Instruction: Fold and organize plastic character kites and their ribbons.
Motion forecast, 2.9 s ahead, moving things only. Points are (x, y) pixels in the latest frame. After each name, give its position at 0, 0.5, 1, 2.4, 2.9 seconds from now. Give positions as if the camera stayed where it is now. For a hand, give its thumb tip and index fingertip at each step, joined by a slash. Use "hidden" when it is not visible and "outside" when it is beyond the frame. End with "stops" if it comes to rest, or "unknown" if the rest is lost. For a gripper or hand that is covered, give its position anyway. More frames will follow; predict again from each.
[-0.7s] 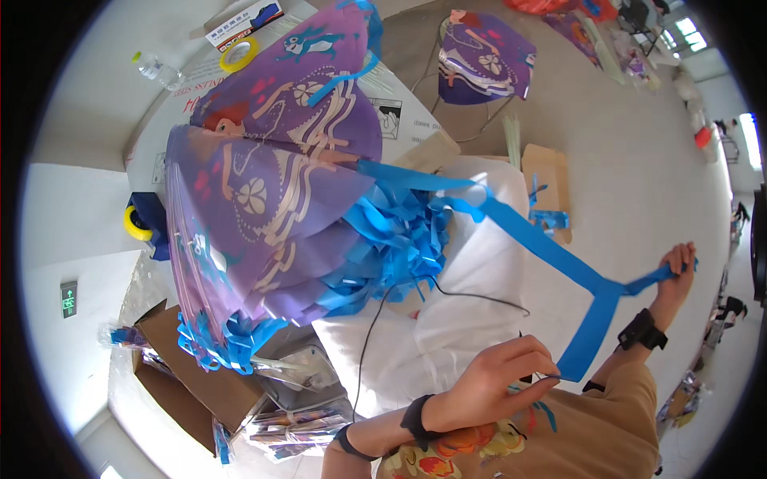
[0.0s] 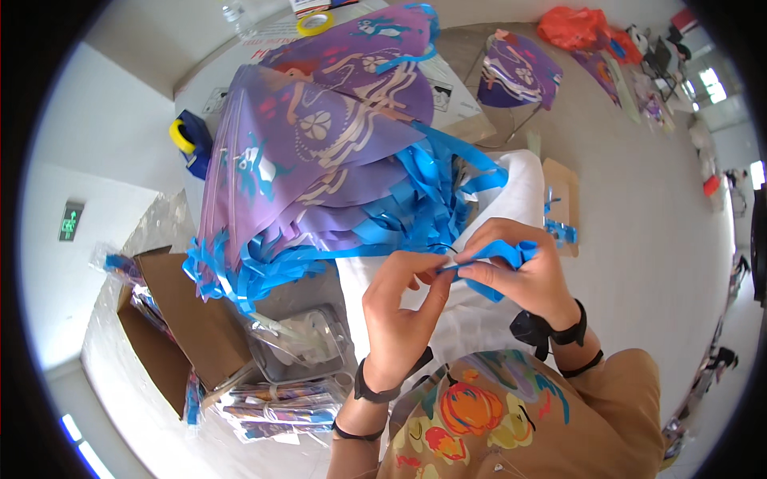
blue kite tail ribbon: (491, 257) (456, 292) (457, 285) (459, 133) (448, 131)
left hand: (446, 270)/(437, 262) (416, 283)/(425, 283) (422, 282)/(422, 276) (411, 160)/(408, 147) (423, 150)/(426, 127)
right hand: (461, 282)/(459, 253) (452, 292)/(436, 276) (443, 296)/(436, 271) (436, 124)/(438, 112) (439, 130)/(446, 116)

